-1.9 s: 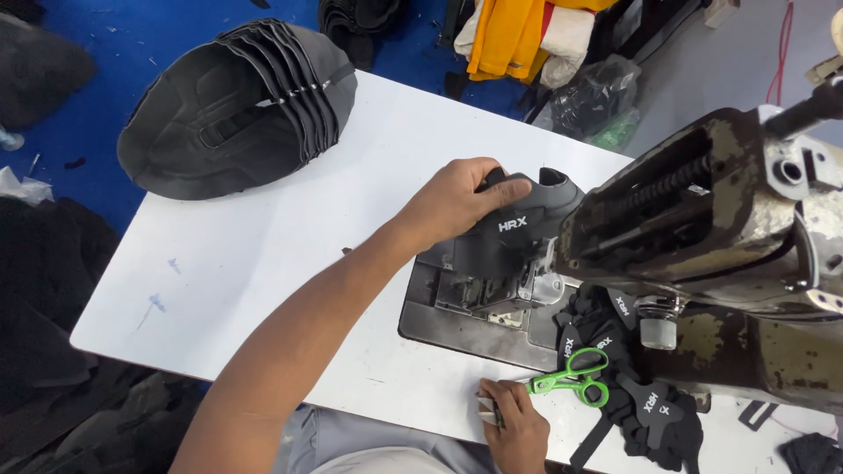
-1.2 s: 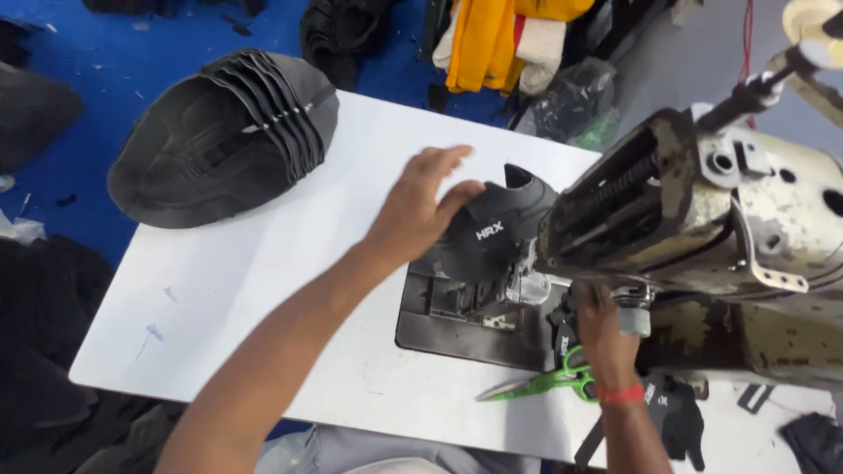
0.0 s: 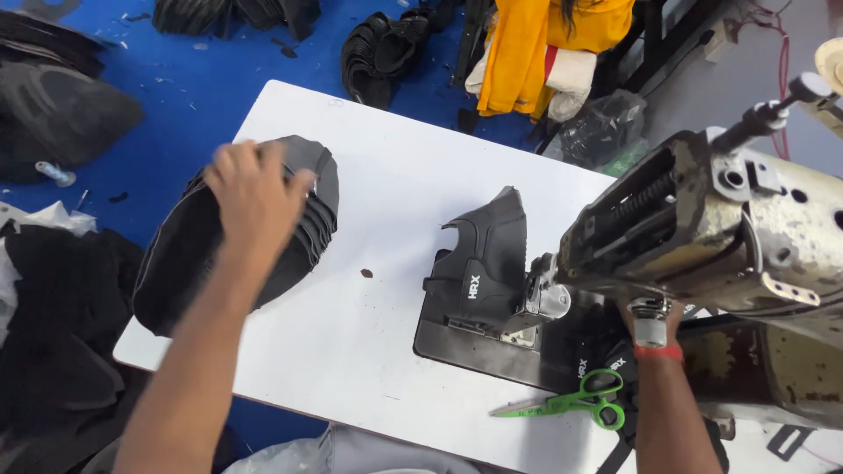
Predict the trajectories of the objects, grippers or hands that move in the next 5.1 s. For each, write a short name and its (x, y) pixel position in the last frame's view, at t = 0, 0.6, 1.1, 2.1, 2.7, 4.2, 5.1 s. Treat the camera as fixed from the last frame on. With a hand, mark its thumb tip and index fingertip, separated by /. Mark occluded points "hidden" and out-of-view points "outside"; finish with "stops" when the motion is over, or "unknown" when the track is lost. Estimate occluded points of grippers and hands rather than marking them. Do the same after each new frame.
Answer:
black HRX shoe upper: (485, 263) (517, 239) (515, 249) stops
black shoe upper with strap: hidden hidden (184, 281) (403, 335) (488, 418) (554, 436) (545, 451)
black HRX heel patch: hidden (571, 394) (564, 411) (556, 418) (576, 473) (560, 442) (545, 437)
green-handled thread snips: hidden (602, 405) (600, 431) (597, 438) (645, 471) outside (622, 419)
left hand: (312, 176)/(279, 153) (473, 254)/(474, 240) (187, 259)/(144, 218) (438, 414)/(416, 343) (525, 458)/(528, 441) (537, 433)/(551, 411) (548, 425)/(528, 404)
right hand: (632, 278)/(638, 267) (563, 414)/(570, 388) (563, 427)/(563, 414) (563, 426)/(560, 421) (591, 473)/outside (571, 456)/(595, 436) (574, 414)/(574, 382)

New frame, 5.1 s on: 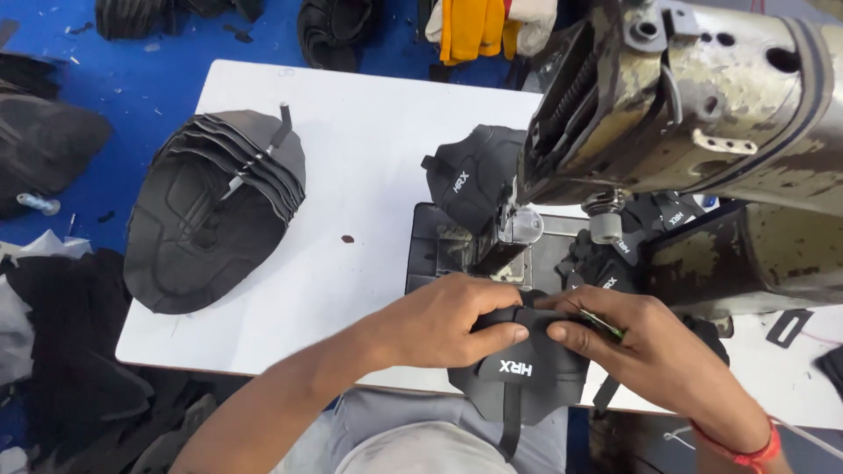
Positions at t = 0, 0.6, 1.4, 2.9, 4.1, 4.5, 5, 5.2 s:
black shoe upper with strap: (524, 366) (514, 362) (511, 362) (496, 305) (491, 267) (496, 273) stops
black HRX heel patch: (523, 353) (515, 348) (514, 351) (495, 291) (493, 252) (495, 262) (489, 249) (492, 252)
green-handled thread snips: (595, 323) (572, 321) (578, 324) (559, 270) hidden hidden hidden hidden
left hand: (521, 339)/(503, 326) (512, 331)/(507, 317) (509, 328)/(503, 321) (487, 266)/(482, 264) (481, 232)/(480, 236) (458, 263)/(442, 216) (481, 256)/(462, 213) (485, 264)/(468, 222)
right hand: (547, 326)/(549, 299) (522, 339)/(554, 309) (524, 339)/(561, 315) (507, 300)/(549, 262) (506, 259)/(512, 214) (534, 266)/(509, 246) (505, 258)/(517, 227) (507, 254)/(515, 225)

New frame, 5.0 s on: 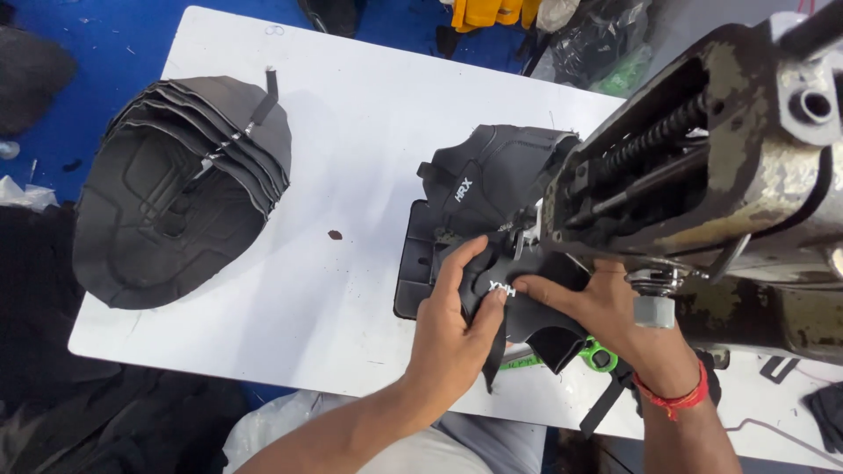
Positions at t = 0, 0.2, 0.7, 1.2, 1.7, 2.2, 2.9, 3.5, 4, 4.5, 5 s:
black shoe upper with strap: (516, 300) (525, 320) (510, 320) (552, 309) (565, 279) (507, 260) (555, 260) (549, 226) (533, 219) (522, 233) (514, 230)
black HRX heel patch: (510, 279) (512, 282) (511, 282) (515, 269) (512, 240) (505, 232) (509, 230) (496, 219) (493, 229) (492, 231) (484, 222)
left hand: (502, 292)/(484, 238) (504, 298)/(487, 244) (502, 299)/(483, 247) (502, 278)/(490, 224) (503, 248)/(513, 208) (504, 253)/(496, 189) (504, 252)/(505, 192) (498, 245)/(471, 202) (499, 253)/(470, 212) (506, 264)/(468, 214) (465, 163)/(447, 146)
right hand: (525, 288)/(541, 252) (528, 285)/(539, 249) (543, 298)/(545, 258) (540, 280)/(544, 255) (527, 267)/(562, 244) (539, 271)/(559, 238) (537, 265)/(564, 241) (577, 228)/(558, 209) (576, 237)/(566, 221) (590, 268)/(585, 256) (611, 241)/(604, 234)

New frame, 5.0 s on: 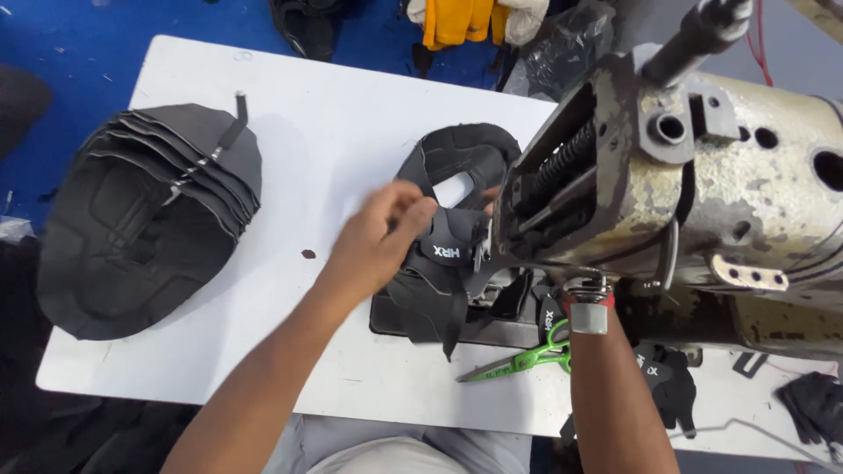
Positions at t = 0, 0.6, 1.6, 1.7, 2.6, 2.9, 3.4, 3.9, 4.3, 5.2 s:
black HRX shoe upper: (454, 163) (388, 224) (380, 173) (387, 168) (442, 81) hidden hidden hidden hidden hidden
black shoe upper with strap: (445, 274) (394, 381) (394, 381) (394, 381) (468, 328) (464, 334) (453, 330) (458, 325) (457, 324) (466, 307)
black HRX heel patch: (454, 248) (467, 280) hidden hidden (491, 296) (488, 296) (490, 290) (494, 293) stops
green-handled thread snips: hidden (590, 348) hidden hidden (600, 334) (567, 314) (557, 302) (558, 302) (552, 303) (538, 344)
left hand: (423, 198)/(407, 181) (405, 295)/(379, 333) (360, 284)/(350, 273) (355, 286)/(353, 278) (471, 343)/(472, 270) (465, 314)/(461, 275) (464, 289)/(465, 283) (459, 289)/(465, 277) (461, 289)/(465, 277) (474, 298)/(464, 280)
right hand: (584, 258)/(579, 251) (574, 350)/(590, 331) (412, 274)/(444, 250) (409, 272)/(440, 266) (564, 327)/(551, 293) (540, 305)/(531, 288) (509, 304)/(513, 295) (515, 296)/(521, 291) (509, 294)/(516, 291) (487, 340)/(532, 294)

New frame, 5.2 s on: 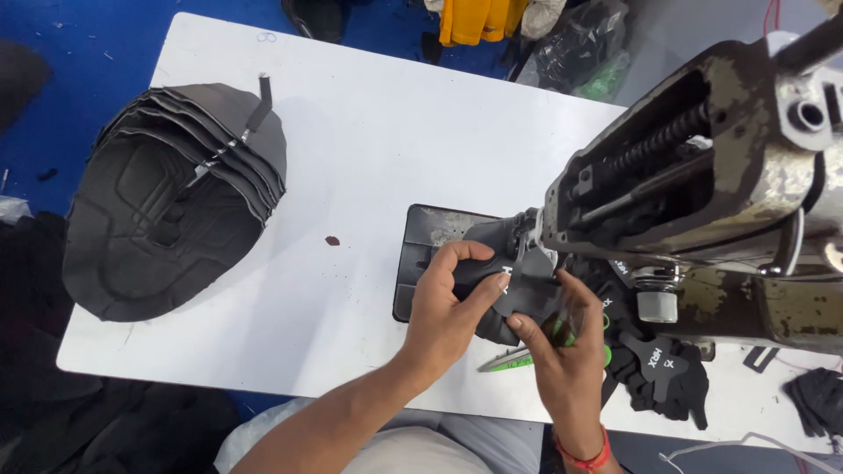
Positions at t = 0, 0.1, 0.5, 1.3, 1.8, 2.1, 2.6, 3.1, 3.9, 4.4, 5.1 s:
black HRX heel patch: (519, 279) (520, 280) (521, 279) (518, 277) (519, 280) (521, 277) (518, 274) (512, 269) (513, 271) (512, 268) (512, 258)
green-handled thread snips: (564, 325) (572, 333) (607, 296) (586, 286) (588, 287) (590, 286) (594, 285) (583, 294) (578, 285) (575, 281) (576, 273)
left hand: (504, 277)/(492, 259) (504, 277)/(491, 259) (504, 279)/(495, 263) (507, 278)/(510, 267) (508, 279)/(508, 268) (507, 277)/(499, 267) (503, 274)/(488, 252) (500, 270)/(488, 247) (501, 271)/(489, 249) (499, 269)/(489, 247) (503, 268)/(493, 233)
right hand: (512, 320)/(557, 276) (520, 322)/(566, 278) (558, 279)/(561, 260) (538, 281)/(538, 266) (538, 282)/(536, 272) (600, 268)/(578, 258) (542, 285)/(545, 260) (533, 285)/(543, 255) (527, 282)/(537, 259) (531, 275)/(538, 256) (537, 260)/(540, 254)

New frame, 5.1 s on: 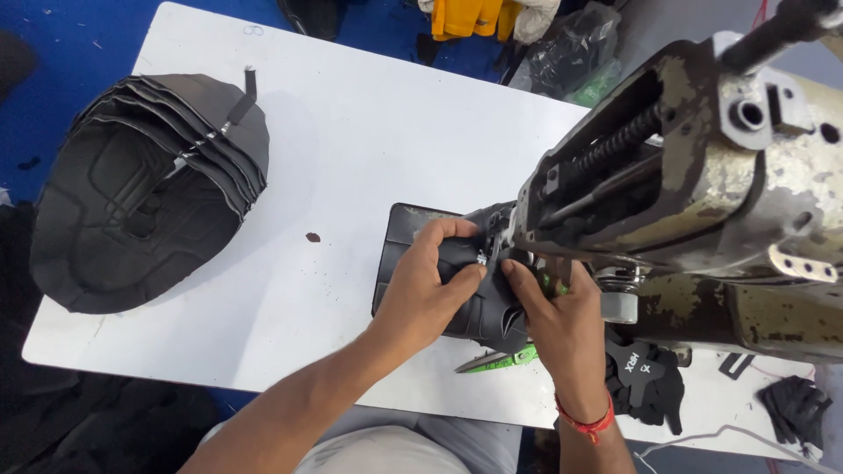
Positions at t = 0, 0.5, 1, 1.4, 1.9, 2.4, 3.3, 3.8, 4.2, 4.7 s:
black shoe upper with strap: (481, 283) (480, 287) (482, 278) (482, 272) (477, 254) (476, 240) (476, 252) (469, 265) stops
black HRX heel patch: (491, 261) (491, 265) (492, 265) (494, 263) (491, 235) (486, 228) (478, 231) (468, 259) (476, 257) (469, 255)
green-handled thread snips: (553, 276) (547, 328) (522, 372) (513, 368) (513, 329) (522, 333) (556, 313) (515, 338) (495, 333) hidden
left hand: (481, 271)/(473, 236) (478, 263)/(469, 236) (477, 283)/(476, 240) (479, 277)/(477, 235) (478, 258)/(477, 214) (479, 255)/(466, 212) (458, 197)/(453, 163) (478, 250)/(462, 221) (465, 276)/(466, 259) (468, 276)/(469, 251)
right hand: (515, 263)/(519, 258) (516, 307)/(544, 272) (487, 345)/(508, 306) (487, 339)/(510, 296) (498, 312)/(513, 273) (502, 310)/(513, 270) (517, 285)/(523, 256) (493, 315)/(509, 273) (502, 310)/(497, 273) (522, 291)/(507, 263)

